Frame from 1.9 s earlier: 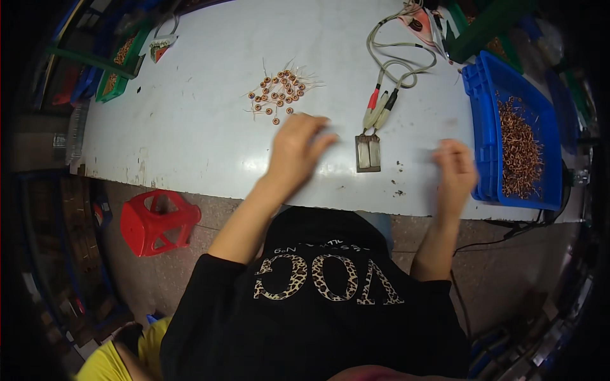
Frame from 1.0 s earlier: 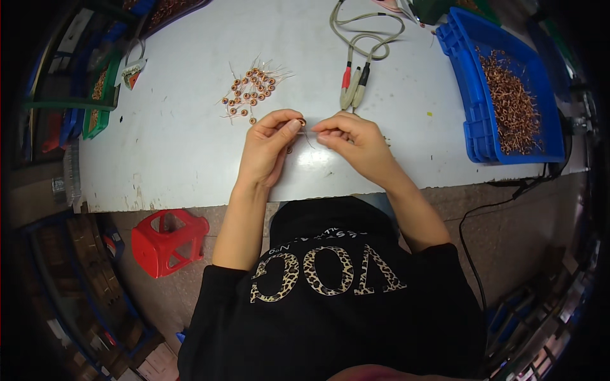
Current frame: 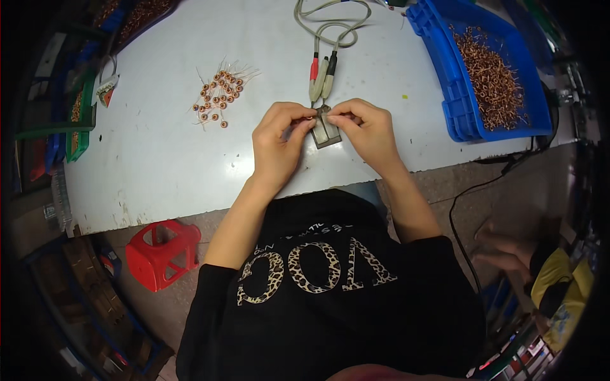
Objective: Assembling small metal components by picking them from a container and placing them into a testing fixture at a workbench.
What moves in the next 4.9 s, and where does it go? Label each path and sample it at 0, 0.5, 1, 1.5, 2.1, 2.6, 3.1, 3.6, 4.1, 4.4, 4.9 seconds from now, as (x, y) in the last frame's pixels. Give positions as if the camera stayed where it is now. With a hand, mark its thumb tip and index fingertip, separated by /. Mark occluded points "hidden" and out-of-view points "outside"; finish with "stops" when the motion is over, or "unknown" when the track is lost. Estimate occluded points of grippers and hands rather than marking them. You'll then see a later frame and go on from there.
small copper wire coil: (263, 152) (263, 152) (263, 152) (275, 144) (292, 141) (310, 124) (314, 128) (319, 127) hidden hidden hidden
small copper wire coil: (224, 124) (224, 124) (224, 124) (224, 124) (224, 124) (224, 124) (224, 124) (224, 124) (224, 124) (224, 124) (264, 122)
left hand: (309, 124)/(311, 114) (313, 133)/(316, 126) (255, 144)/(250, 134) (275, 156)/(273, 148) (299, 146)/(296, 136) (313, 127)/(313, 118) (317, 132)/(316, 122) (319, 132)/(320, 125) (307, 136)/(303, 125) (231, 131)/(224, 123) (283, 149)/(284, 140)
right hand: (333, 121)/(333, 118) (337, 129)/(337, 125) (466, 82)/(462, 67) (320, 133)/(312, 127) (316, 137)/(309, 133) (332, 128)/(326, 123) (330, 126)/(326, 122) (334, 129)/(329, 126) (368, 120)/(361, 114) (463, 83)/(457, 66) (313, 135)/(302, 129)

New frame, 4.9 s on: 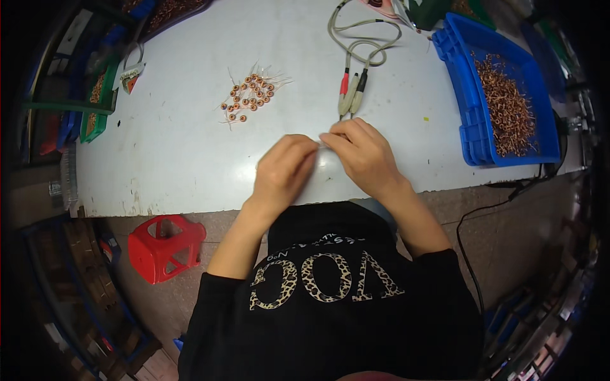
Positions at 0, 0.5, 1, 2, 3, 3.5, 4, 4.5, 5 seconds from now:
small copper wire coil: (294, 126) (346, 132) (347, 133) (345, 138) hidden hidden hidden hidden hidden
small copper wire coil: (243, 118) (243, 118) (243, 118) (243, 118) (243, 118) (261, 120) (334, 128) (337, 125) (336, 124)
left hand: (310, 154)/(311, 146) (341, 142)/(344, 129) (342, 141)/(347, 129) (340, 143)/(346, 137) (327, 137)/(328, 128) (263, 127)/(261, 117) (330, 134)/(328, 120) stops
right hand: (339, 144)/(330, 137) (355, 140)/(351, 134) (361, 137)/(357, 131) (361, 138)/(356, 132) (394, 134)/(390, 133) (399, 119)/(393, 108) (343, 147)/(341, 143) (358, 137)/(356, 136) (353, 144)/(352, 140)

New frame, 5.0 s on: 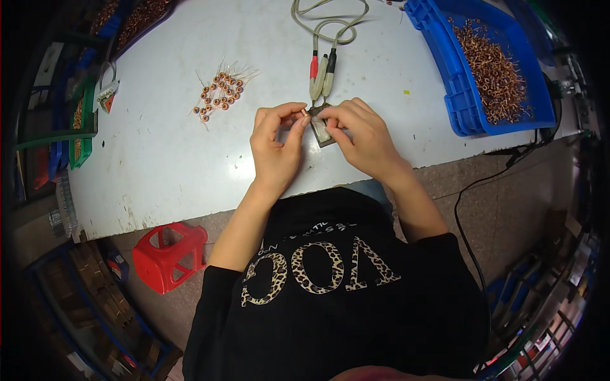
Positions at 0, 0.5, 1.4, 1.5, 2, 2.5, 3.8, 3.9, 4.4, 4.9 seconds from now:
small copper wire coil: (305, 112) (314, 116) (315, 114) (317, 114) (311, 126) (312, 130) hidden hidden hidden hidden
left hand: (305, 120)/(300, 104) (312, 125)/(311, 109) (317, 129)/(311, 112) (317, 132)/(313, 114) (313, 130)/(314, 124) (311, 133)/(312, 131) (235, 115)/(228, 106) (239, 118)/(234, 110) (255, 135)/(253, 124) (245, 123)/(248, 109)
right hand: (329, 130)/(326, 126) (333, 125)/(332, 119) (331, 127)/(330, 124) (331, 132)/(330, 127) (337, 122)/(334, 120) (334, 122)/(332, 119) (450, 80)/(447, 67) (416, 87)/(409, 74) (335, 120)/(325, 118) (313, 132)/(305, 127)

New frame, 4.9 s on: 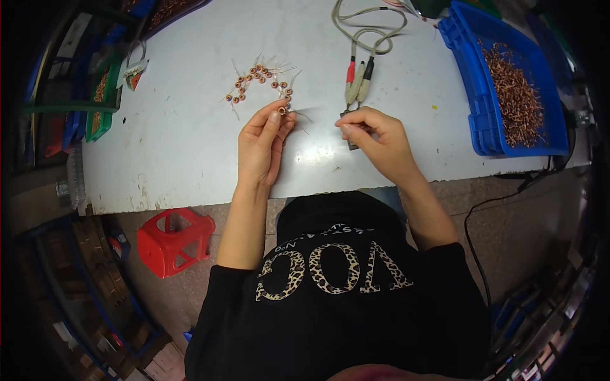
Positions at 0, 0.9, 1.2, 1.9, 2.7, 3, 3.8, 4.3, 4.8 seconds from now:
small copper wire coil: (282, 110) (341, 125) (345, 126) (353, 138) hidden hidden hidden hidden hidden
small copper wire coil: hidden hidden (283, 143) (283, 143) (280, 138) (310, 142) (339, 139) (349, 127) (355, 133)
left hand: (279, 115)/(283, 102) (342, 137)/(341, 124) (342, 131)/(345, 121) (348, 136)/(355, 127) (282, 145)/(282, 136) (304, 145)/(307, 137) (337, 143)/(337, 130) (344, 133)/(348, 124) (347, 138)/(353, 131)
right hand: (345, 133)/(339, 127) (357, 137)/(357, 133) (370, 127)/(363, 121) (369, 129)/(365, 124) (422, 103)/(413, 92) (343, 132)/(336, 125) (355, 143)/(348, 139) (367, 126)/(364, 120) (365, 131)/(363, 125)

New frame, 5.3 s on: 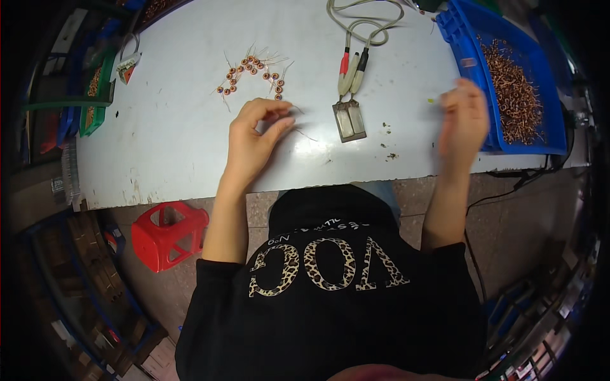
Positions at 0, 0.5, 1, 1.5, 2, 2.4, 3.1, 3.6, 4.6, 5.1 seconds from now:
small copper wire coil: (299, 128) (313, 127) (324, 127) (336, 127) (333, 115) (332, 121) hidden hidden hidden hidden
small copper wire coil: (258, 103) (258, 103) (258, 103) (258, 103) (258, 103) (258, 103) (258, 103) (280, 113) (338, 121) (350, 131)
left hand: (289, 120)/(289, 108) (311, 139)/(311, 127) (340, 152)/(349, 140) (337, 134)/(337, 120) (337, 123)/(334, 111) (333, 127)/(334, 119) (330, 127)/(332, 114) (280, 123)/(277, 111) (339, 128)/(339, 118) (342, 127)/(344, 119)
right hand: (456, 91)/(455, 77) (339, 135)/(329, 128) (353, 130)/(346, 122) (359, 123)/(355, 120) (360, 120)/(356, 118) (360, 123)/(359, 120) (388, 123)/(386, 116) (364, 116)/(358, 108) (361, 124)/(357, 118) (356, 126)/(354, 119)

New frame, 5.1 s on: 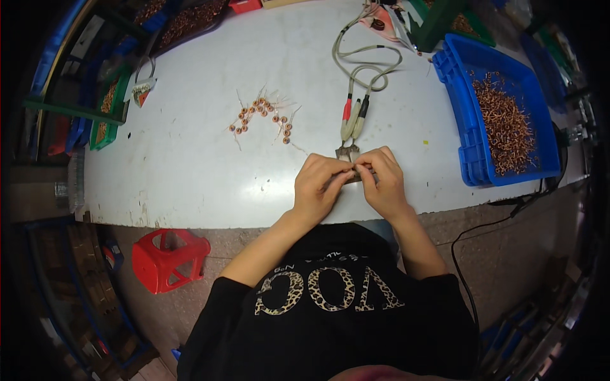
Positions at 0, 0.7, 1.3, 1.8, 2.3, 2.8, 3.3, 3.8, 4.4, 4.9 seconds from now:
small copper wire coil: (286, 141) (292, 148) (337, 163) (338, 160) (344, 163) (345, 160) hidden hidden hidden hidden
left hand: (345, 168)/(346, 160) (290, 153)/(291, 146) (331, 169)/(334, 162) (339, 163)/(344, 154) (339, 167)/(342, 161) (341, 168)/(346, 163) (339, 168)/(340, 157) (300, 138)/(294, 135) (338, 168)/(338, 158) (338, 181)/(344, 170)
right hand: (357, 167)/(355, 160) (372, 158)/(367, 151) (351, 172)/(349, 168) (359, 162)/(356, 158) (358, 163)/(355, 158) (361, 162)/(356, 156) (384, 162)/(377, 162) (390, 149)/(385, 142) (346, 164)/(343, 161) (350, 179)/(351, 171)

